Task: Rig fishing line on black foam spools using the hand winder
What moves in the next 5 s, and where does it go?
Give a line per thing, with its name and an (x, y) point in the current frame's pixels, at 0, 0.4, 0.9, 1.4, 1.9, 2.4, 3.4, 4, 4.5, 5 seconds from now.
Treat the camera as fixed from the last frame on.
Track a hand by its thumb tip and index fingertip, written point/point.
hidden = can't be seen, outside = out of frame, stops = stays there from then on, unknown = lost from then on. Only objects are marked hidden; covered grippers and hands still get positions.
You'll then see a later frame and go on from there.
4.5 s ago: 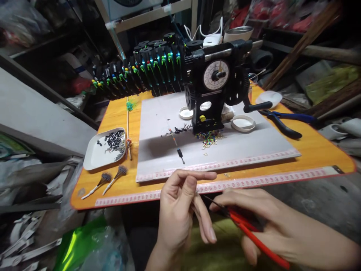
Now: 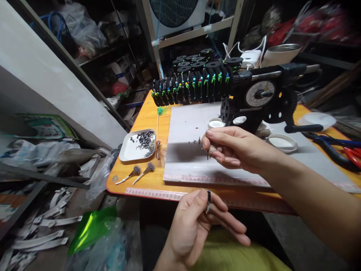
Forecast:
fishing line rig with black sinker: (209, 199) (208, 177) (204, 145) (211, 196) (211, 209) (213, 212) (208, 140) (208, 196) (209, 188) (205, 192)
left hand: (203, 188)/(224, 210) (202, 168)/(215, 156) (205, 147)/(215, 162) (208, 173)/(228, 193) (203, 185)/(227, 203) (204, 192)/(230, 210) (205, 138)/(211, 140) (210, 173)/(217, 185) (207, 171)/(220, 175) (203, 168)/(207, 181)
right hand: (206, 133)/(206, 149) (207, 128)/(192, 138) (203, 118)/(195, 136) (202, 120)/(217, 140) (203, 121)/(215, 141) (204, 120)/(215, 140) (204, 121)/(197, 140) (202, 119)/(212, 137) (203, 118)/(213, 137) (201, 122)/(215, 143)

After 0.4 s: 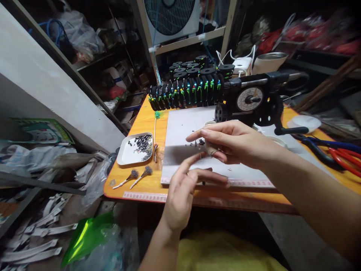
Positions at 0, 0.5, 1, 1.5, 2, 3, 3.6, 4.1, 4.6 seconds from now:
fishing line rig with black sinker: (203, 179) (198, 148) (206, 198) (207, 210) (208, 213) (202, 144) (203, 198) (204, 190) (200, 193)
left hand: (197, 170)/(210, 158) (200, 150)/(210, 164) (203, 175)/(222, 194) (199, 188)/(221, 204) (200, 194)/(224, 210) (199, 142)/(205, 144) (205, 175)/(212, 187) (202, 173)/(214, 177) (198, 171)/(203, 183)
right hand: (200, 133)/(187, 142) (197, 123)/(190, 140) (196, 124)/(211, 143) (198, 126)/(209, 144) (199, 125)/(209, 143) (197, 126)/(192, 143) (196, 124)/(206, 140) (198, 123)/(206, 141) (196, 127)/(209, 146)

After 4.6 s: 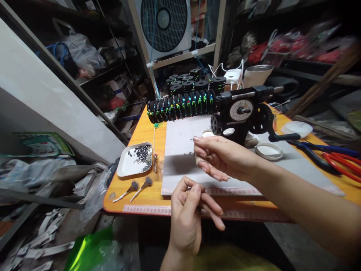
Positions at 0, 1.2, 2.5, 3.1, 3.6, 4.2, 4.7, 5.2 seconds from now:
fishing line rig with black sinker: (200, 205) (185, 184) stops
fishing line rig with black sinker: hidden (210, 194) (205, 215) (214, 212) (216, 237) (214, 257) (216, 266) (219, 270)
left hand: (197, 182)/(202, 194) (210, 194)/(231, 219) (197, 182)/(216, 177) (206, 197)/(230, 221) (206, 217)/(234, 243) (206, 230)/(234, 263) (205, 237)/outside (206, 241)/outside
right hand: (192, 139)/(205, 157) (200, 148)/(210, 166) (204, 156)/(196, 167) (199, 145)/(215, 166) (199, 146)/(212, 166) (201, 149)/(213, 168) stops

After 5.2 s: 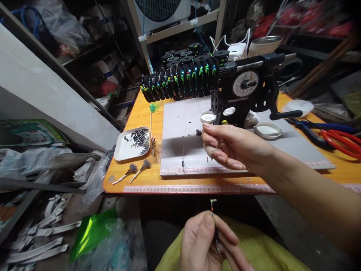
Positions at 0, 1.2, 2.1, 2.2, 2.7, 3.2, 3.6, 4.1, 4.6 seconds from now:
fishing line rig with black sinker: (217, 235) (210, 175) (207, 188) (207, 189) (191, 180) (193, 181) stops
fishing line rig with black sinker: hidden hidden hidden hidden hidden (219, 156) (221, 195) (225, 218) (211, 187)
left hand: (204, 212)/(231, 238) (210, 166)/(214, 178) (204, 174)/(210, 182) (207, 175)/(208, 186) (198, 179)/(193, 169) (216, 160)/(220, 152) (213, 181)/(232, 202) (217, 199)/(241, 226) (209, 179)/(227, 171)
right hand: (202, 125)/(214, 144) (201, 124)/(214, 141) (205, 120)/(219, 137) (205, 120)/(218, 137) (199, 118)/(194, 115) (215, 122)/(222, 145) (211, 128)/(222, 147) (212, 129)/(223, 147) (212, 135)/(203, 146)

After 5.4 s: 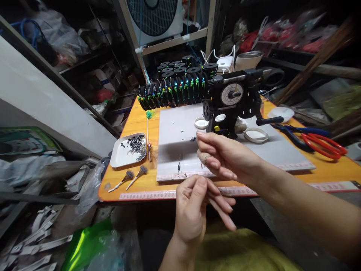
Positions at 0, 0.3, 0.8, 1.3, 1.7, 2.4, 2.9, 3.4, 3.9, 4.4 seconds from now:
fishing line rig with black sinker: (206, 193) (210, 206) (208, 216) (209, 220) (210, 223) (209, 223) (206, 188) (203, 157) (214, 205) (216, 215)
left hand: (202, 178)/(219, 194) (203, 193)/(222, 213) (203, 203)/(220, 217) (201, 209)/(222, 229) (203, 213)/(223, 231) (202, 217)/(222, 239) (199, 196)/(196, 180) (205, 160)/(207, 169) (210, 190)/(215, 204) (208, 197)/(217, 214)
right hand: (196, 131)/(212, 152) (198, 129)/(214, 149) (198, 131)/(209, 151) (199, 134)/(210, 153) (201, 133)/(211, 152) (201, 133)/(211, 152) (198, 142)/(191, 151) (202, 135)/(202, 150) (200, 129)/(211, 146) (200, 130)/(209, 147)

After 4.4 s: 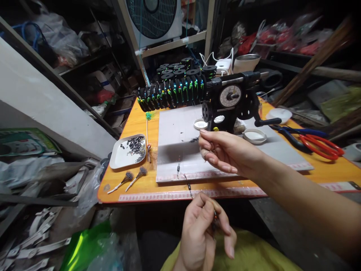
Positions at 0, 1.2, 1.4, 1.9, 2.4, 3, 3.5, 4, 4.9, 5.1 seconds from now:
fishing line rig with black sinker: (215, 216) hidden hidden hidden hidden (206, 203) stops
fishing line rig with black sinker: hidden (203, 147) (223, 154) (208, 160) (221, 174) (226, 223) (233, 238) (216, 169) (222, 239) (223, 249)
left hand: (208, 199)/(216, 215) (203, 176)/(201, 154) (218, 160)/(217, 146) (209, 159)/(215, 155) (219, 174)/(234, 196) (215, 204)/(237, 231) (224, 214)/(248, 226) (214, 165)/(226, 177) (211, 206)/(240, 231) (212, 215)/(242, 246)
right hand: (199, 131)/(208, 148) (208, 120)/(213, 138) (216, 129)/(222, 151) (210, 146)/(216, 166) (217, 135)/(230, 154) (212, 139)/(223, 155) (213, 140)/(215, 155) (209, 145)/(198, 155) (207, 129)/(221, 150) (208, 130)/(222, 151)

